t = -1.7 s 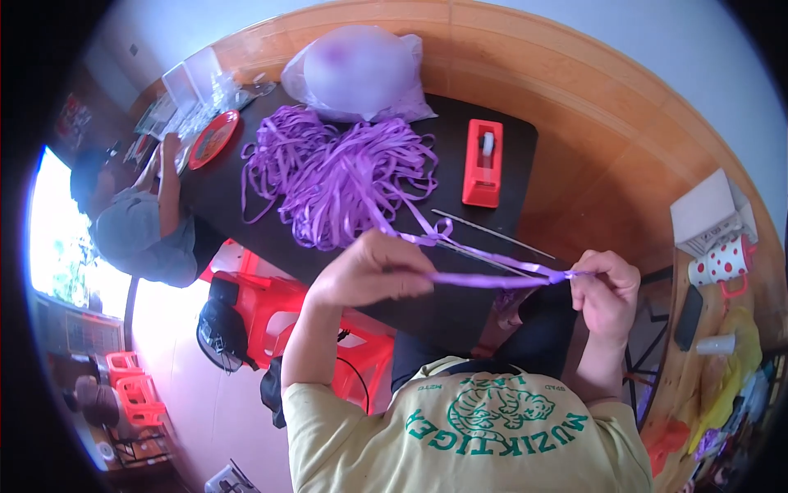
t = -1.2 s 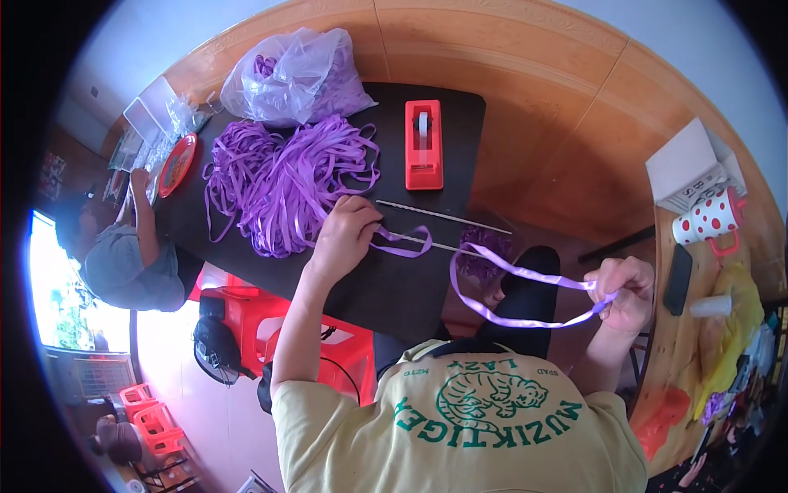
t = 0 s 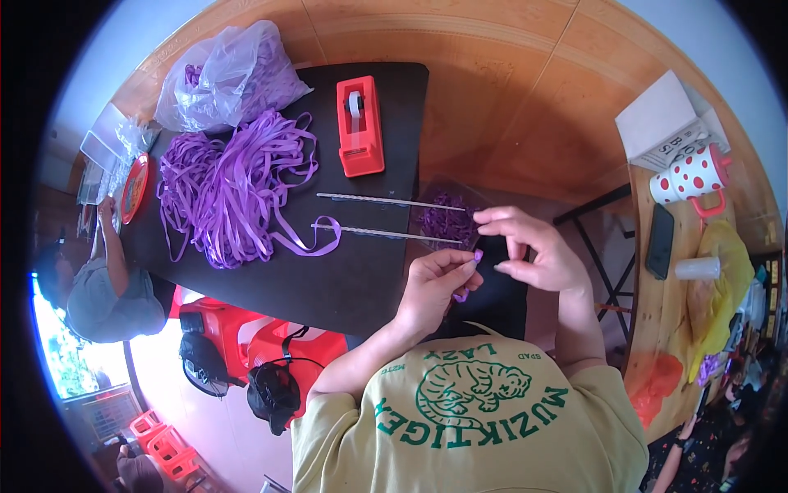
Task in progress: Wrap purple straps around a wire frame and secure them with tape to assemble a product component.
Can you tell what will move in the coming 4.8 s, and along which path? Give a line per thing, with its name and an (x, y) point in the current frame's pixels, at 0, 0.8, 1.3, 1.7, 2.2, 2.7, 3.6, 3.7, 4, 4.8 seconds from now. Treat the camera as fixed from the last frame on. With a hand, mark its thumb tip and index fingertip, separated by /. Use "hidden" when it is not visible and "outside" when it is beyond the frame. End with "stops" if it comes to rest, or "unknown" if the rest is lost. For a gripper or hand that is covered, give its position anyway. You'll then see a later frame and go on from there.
purple strap: (474, 263) (465, 227) (455, 225) (453, 224) (457, 223) (455, 230) (457, 230) (457, 230) (457, 231) (460, 203)
left hand: (469, 263)/(476, 259) (462, 243)/(465, 235) (450, 241)/(452, 234) (454, 235)/(443, 219) (454, 236)/(452, 232) (454, 254)/(457, 255) (451, 254)/(458, 252) (449, 253)/(457, 251) (454, 254)/(462, 256) (454, 138)/(469, 141)
right hand: (506, 269)/(486, 235) (473, 205)/(466, 194) (456, 224)/(452, 209) (453, 236)/(449, 228) (441, 279)/(434, 272) (464, 250)/(459, 243) (453, 263)/(450, 268) (453, 265)/(449, 270) (466, 271)/(465, 266) (451, 218)/(458, 224)

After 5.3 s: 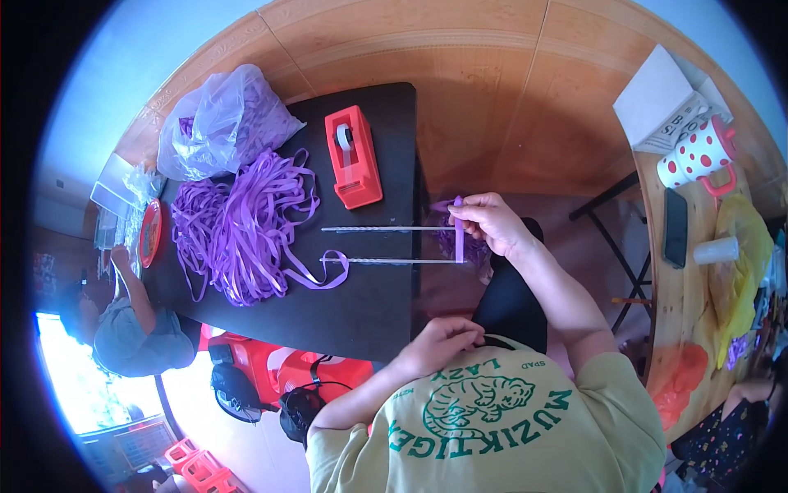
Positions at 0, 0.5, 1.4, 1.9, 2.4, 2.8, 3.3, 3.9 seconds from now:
left hand: (478, 337)/(486, 335) (457, 237)/(452, 215) (460, 235)/(465, 228) (461, 235)/(464, 228) (461, 250)/(469, 246) (458, 272)/(466, 270) (460, 276)/(467, 276) (456, 268)/(464, 274)
right hand: (454, 209)/(453, 217) (462, 212)/(460, 213) (476, 249)/(479, 227) (471, 280)/(465, 278) (488, 259)/(489, 251) (485, 265)/(484, 256) (485, 268)/(484, 258) (459, 270)/(459, 262)

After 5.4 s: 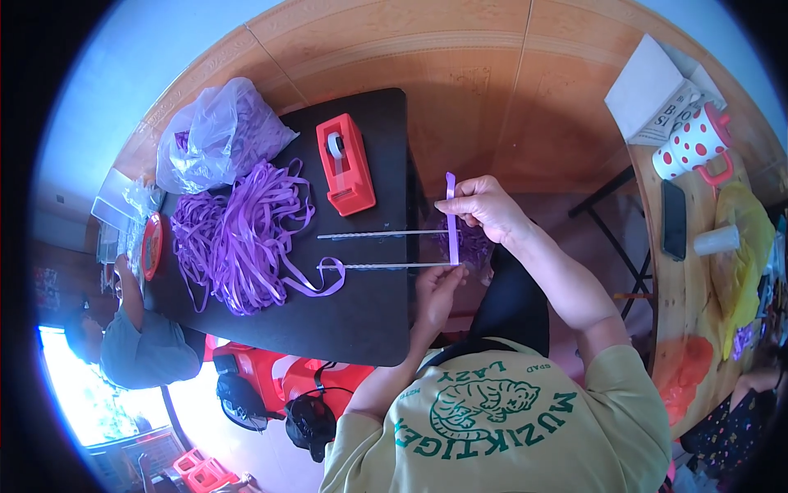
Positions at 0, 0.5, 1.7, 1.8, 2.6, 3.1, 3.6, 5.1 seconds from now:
left hand: (461, 270)/(465, 265) (446, 235)/(437, 213) (449, 261)/(453, 254) (450, 261)/(455, 254) (450, 274)/(455, 269) (450, 273)/(454, 268) (454, 269)/(458, 266) (460, 272)/(466, 264)
right hand: (440, 205)/(454, 209) (446, 212)/(457, 216) (474, 277)/(478, 266) (467, 276)/(472, 266) (470, 287)/(474, 277) (475, 287)/(479, 273) (405, 182)/(405, 182) (356, 201)/(360, 204)

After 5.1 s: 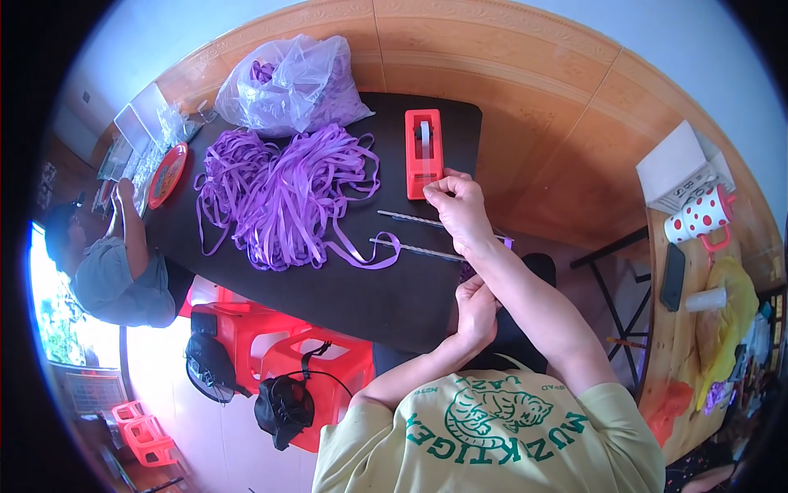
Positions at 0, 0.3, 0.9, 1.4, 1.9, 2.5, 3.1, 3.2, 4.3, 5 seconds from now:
purple strap: (507, 244) (505, 243) (504, 260) stops
piece of clear tape: (426, 180) (425, 181) (480, 205) (504, 258) (504, 255) (504, 257) hidden hidden hidden hidden
left hand: (497, 280)/(505, 274) (495, 276)/(504, 273) (486, 262)/(499, 274) (483, 254)/(497, 274) (491, 248)/(500, 269) (492, 252)/(497, 259) (494, 255)/(498, 265) (495, 259)/(499, 270) (496, 265)/(498, 274) (500, 267)/(503, 272)
right hand: (426, 189)/(429, 193) (429, 191)/(432, 194) (488, 206)/(487, 212) (508, 256)/(506, 263) (510, 254)/(506, 261) (512, 263)/(510, 263) (493, 264)/(490, 259) (489, 263)/(485, 259) (517, 247)/(518, 239) (507, 244)/(509, 226)

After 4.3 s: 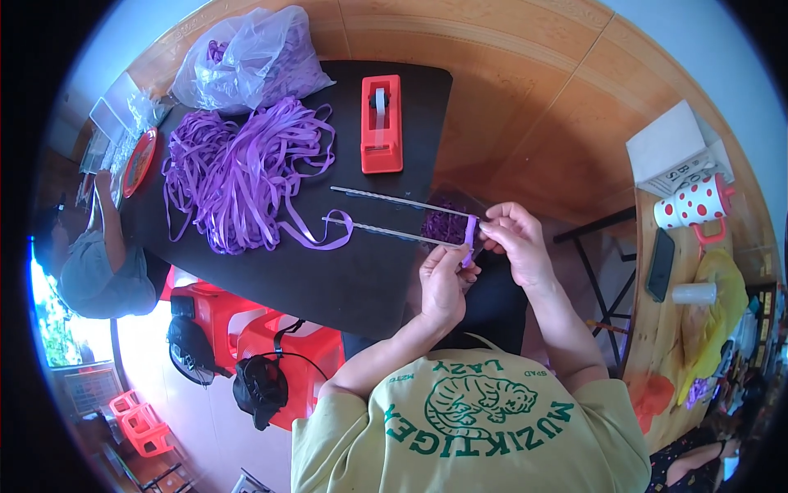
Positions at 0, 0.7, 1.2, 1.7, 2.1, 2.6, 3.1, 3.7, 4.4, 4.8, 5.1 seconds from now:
left hand: (463, 244)/(464, 254) (467, 246)/(470, 251) (466, 245)/(469, 253) (464, 244)/(466, 253) (463, 246)/(467, 252) (465, 243)/(469, 237) (468, 244)/(471, 238) (462, 245)/(469, 239) (460, 248)/(465, 252) (460, 252)/(469, 256) (469, 266)/(477, 272)
right hand: (487, 224)/(488, 216) (475, 221)/(479, 201) (478, 219)/(474, 206) (501, 201)/(470, 207) (503, 205)/(474, 208) (468, 224)/(465, 225) (467, 226)/(471, 229) (482, 238)/(479, 234) (451, 232)/(446, 232) (478, 220)/(477, 200) (467, 224)/(476, 197)

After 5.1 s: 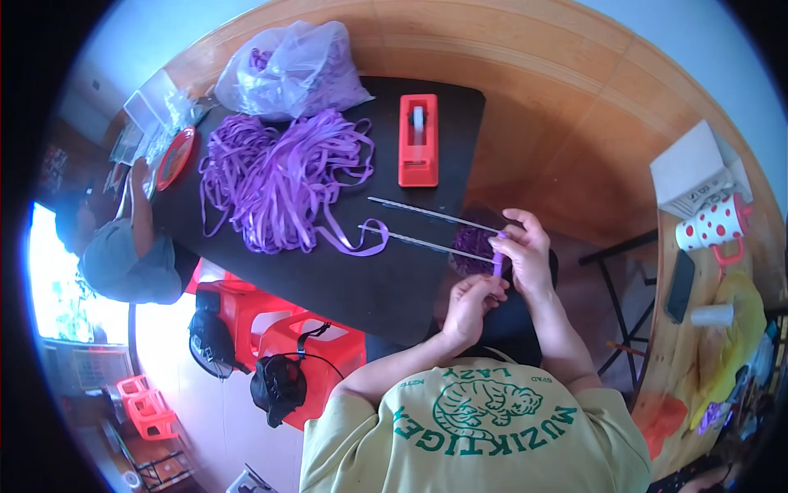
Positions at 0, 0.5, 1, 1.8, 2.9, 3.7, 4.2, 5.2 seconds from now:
purple strap: (499, 256) (536, 241) hidden hidden hidden hidden hidden hidden
purple strap: (358, 246) (358, 246) (366, 239) (425, 274) (534, 276) (525, 294) (506, 267) (493, 244)
left hand: (495, 280)/(502, 286) (505, 368)/(521, 353) (360, 249)/(357, 241) (458, 319)/(462, 308) (498, 310)/(509, 304) (513, 300)/(519, 292) (497, 278)/(504, 274) (492, 255)/(487, 237)
right hand: (495, 240)/(505, 214) (536, 229)/(541, 218) (531, 228)/(532, 222) (506, 308)/(512, 303) (567, 277)/(571, 277) (530, 314)/(531, 280) (520, 253)/(515, 247) (497, 253)/(494, 253)

